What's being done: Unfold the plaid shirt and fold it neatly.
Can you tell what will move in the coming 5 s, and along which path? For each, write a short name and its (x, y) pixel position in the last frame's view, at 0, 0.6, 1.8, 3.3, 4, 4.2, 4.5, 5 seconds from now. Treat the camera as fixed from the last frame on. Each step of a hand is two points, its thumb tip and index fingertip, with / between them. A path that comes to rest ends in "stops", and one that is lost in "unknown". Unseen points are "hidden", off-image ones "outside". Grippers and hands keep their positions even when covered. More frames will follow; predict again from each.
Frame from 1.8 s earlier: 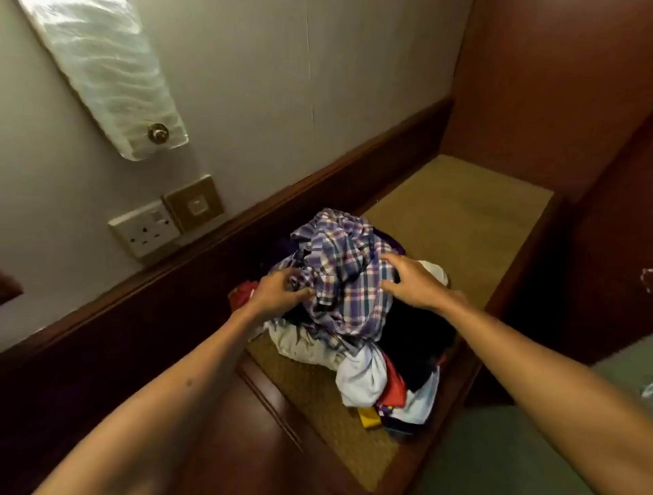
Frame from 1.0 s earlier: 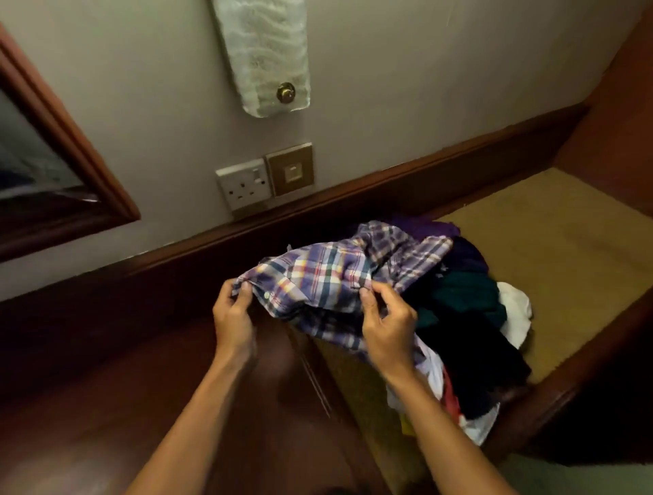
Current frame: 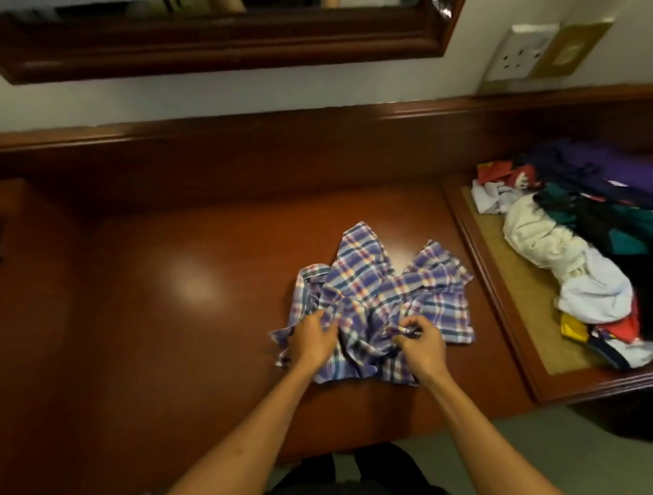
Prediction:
purple plaid shirt: (372, 311) (372, 306) (370, 289) (310, 339) (317, 375) (317, 368) (314, 364) (319, 319)
left hand: (338, 316)/(327, 313) (255, 341)/(253, 328) (248, 208)/(261, 202) (220, 400)/(223, 397) outside/(196, 494) (216, 459)/(207, 450) (225, 353)/(226, 345) (262, 213)/(266, 216)
right hand: (397, 337)/(401, 332) (410, 328)/(411, 333) (454, 255)/(443, 251) (422, 377)/(412, 387) (439, 453)/(446, 444) (435, 416)/(439, 401) (407, 335)/(408, 325) (392, 261)/(397, 253)

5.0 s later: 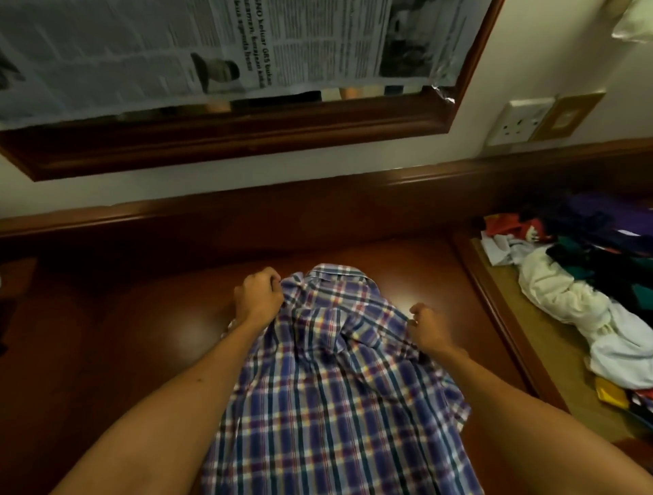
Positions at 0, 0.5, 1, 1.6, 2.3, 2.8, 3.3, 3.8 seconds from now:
purple plaid shirt: (337, 393) (326, 351) (323, 369) (331, 392) (338, 392) (355, 370) (368, 333) (382, 335)
left hand: (273, 280)/(278, 283) (269, 258)/(255, 254) (241, 318)/(236, 304) (276, 420)/(260, 384) (343, 391)/(332, 365) (413, 321)/(414, 305) (457, 285)/(456, 271) (462, 256)/(469, 252)
right hand: (409, 323)/(413, 313) (372, 246)/(375, 242) (360, 307)/(354, 292) (404, 396)/(410, 362) (445, 363)/(443, 350) (460, 359)/(455, 348) (467, 344)/(468, 327) (472, 352)/(465, 340)

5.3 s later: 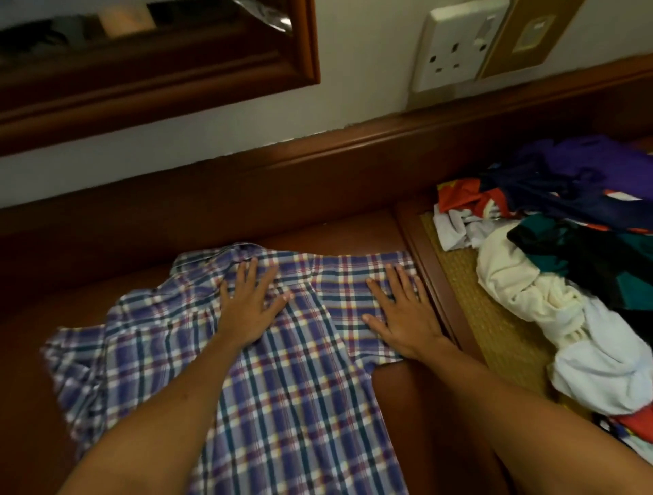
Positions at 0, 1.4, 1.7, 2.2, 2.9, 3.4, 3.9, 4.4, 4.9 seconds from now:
purple plaid shirt: (260, 378) (218, 474) (219, 464) (218, 400) (190, 404) (187, 417) (190, 449) (200, 460) outside
left hand: (287, 295)/(276, 266) outside (38, 494)/(43, 468) (65, 404)/(63, 397) (31, 405)/(42, 373) (37, 397)/(20, 369) outside/(108, 452) outside outside
right hand: (364, 314)/(372, 276) outside/(312, 467) (171, 482)/(182, 428) (113, 401)/(103, 364) (109, 379)/(127, 345) (129, 371)/(142, 332) outside/(232, 454) outside/(332, 464) outside/(326, 461)

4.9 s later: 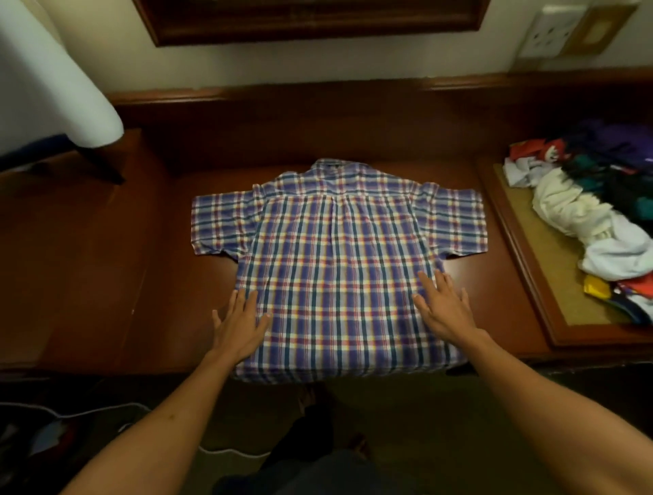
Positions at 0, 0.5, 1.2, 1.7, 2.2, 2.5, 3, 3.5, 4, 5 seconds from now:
purple plaid shirt: (342, 267) (340, 259) (336, 260) (327, 259) (309, 256) (316, 251) (358, 266) (367, 265) (361, 269) (362, 268)
left hand: (268, 311)/(254, 289) (224, 260)/(229, 247) (222, 256)/(233, 245) (223, 258)/(231, 244) (219, 246)/(230, 240) (233, 223)/(247, 225) (347, 224)/(348, 227) (290, 324)/(287, 321) (294, 355)/(286, 357) (306, 405)/(300, 379)
right hand: (415, 293)/(421, 272) (293, 281)/(299, 272) (232, 327)/(253, 333) (239, 357)/(254, 367) (270, 392)/(264, 384) (288, 390)/(277, 382) (343, 383)/(334, 382) (338, 376)/(339, 384) (345, 376)/(347, 386) (329, 353)/(331, 342)

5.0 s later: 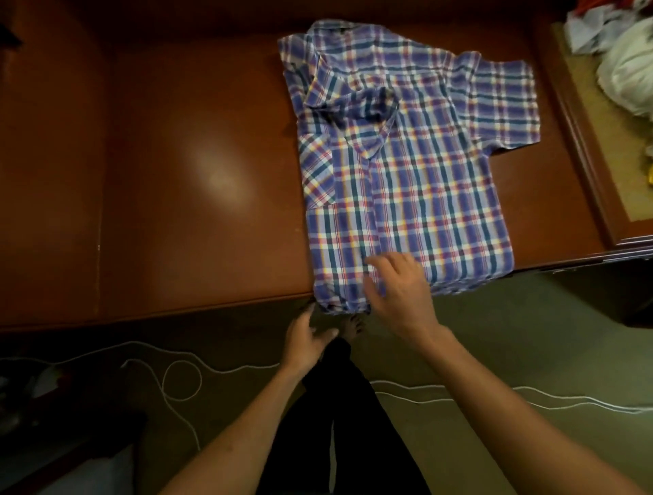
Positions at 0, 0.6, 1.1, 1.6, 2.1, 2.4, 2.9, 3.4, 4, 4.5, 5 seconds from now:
purple plaid shirt: (398, 168) (398, 168) (404, 170) (408, 161) (410, 118) (402, 131) (409, 111) (402, 123) (404, 124) (405, 153) (408, 169)
left hand: (336, 331)/(324, 305) (313, 341)/(310, 329) (290, 253)/(289, 238) (307, 116)/(316, 80) (354, 14)/outside (313, 60)/(311, 43) (352, 40)/(350, 61) (327, 50)/(316, 66) (331, 100)/(332, 82) (321, 222)/(316, 216) (354, 226)/(349, 215)
right hand: (366, 275)/(368, 262) (352, 276)/(348, 254) (387, 242)/(393, 230) (383, 110)/(388, 75) (420, 110)/(438, 108) (416, 114)/(413, 114) (380, 94)/(373, 70) (329, 145)/(313, 126) (341, 167)/(337, 151) (419, 218)/(414, 196) (501, 284)/(507, 283)

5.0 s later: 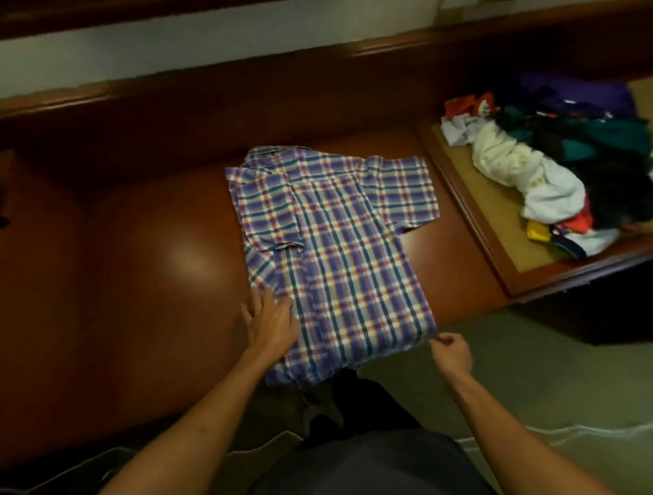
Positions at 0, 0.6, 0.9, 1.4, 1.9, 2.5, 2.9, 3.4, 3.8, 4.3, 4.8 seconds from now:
purple plaid shirt: (332, 260) (345, 247) (349, 242) (323, 254) (307, 260) (311, 256) (312, 263) (307, 261) (300, 256) (300, 255) (309, 252)
left hand: (293, 315)/(290, 304) (412, 224)/(401, 219) (401, 208)/(398, 213) (320, 217)/(323, 216) (279, 242)/(282, 244) (352, 347)/(342, 355) (342, 347)/(336, 352) (361, 374)/(354, 375) (356, 381)/(343, 374) (334, 380)/(321, 379) (362, 347)/(362, 334)
right hand: (429, 343)/(436, 341) (423, 345)/(432, 342) (424, 336)/(432, 344) (389, 366)/(395, 362) (345, 380)/(343, 376) (380, 340)/(386, 344) (382, 343)/(390, 338) (382, 344)/(384, 345) (382, 338)/(385, 339) (383, 336)/(384, 335) (363, 364)/(365, 353)

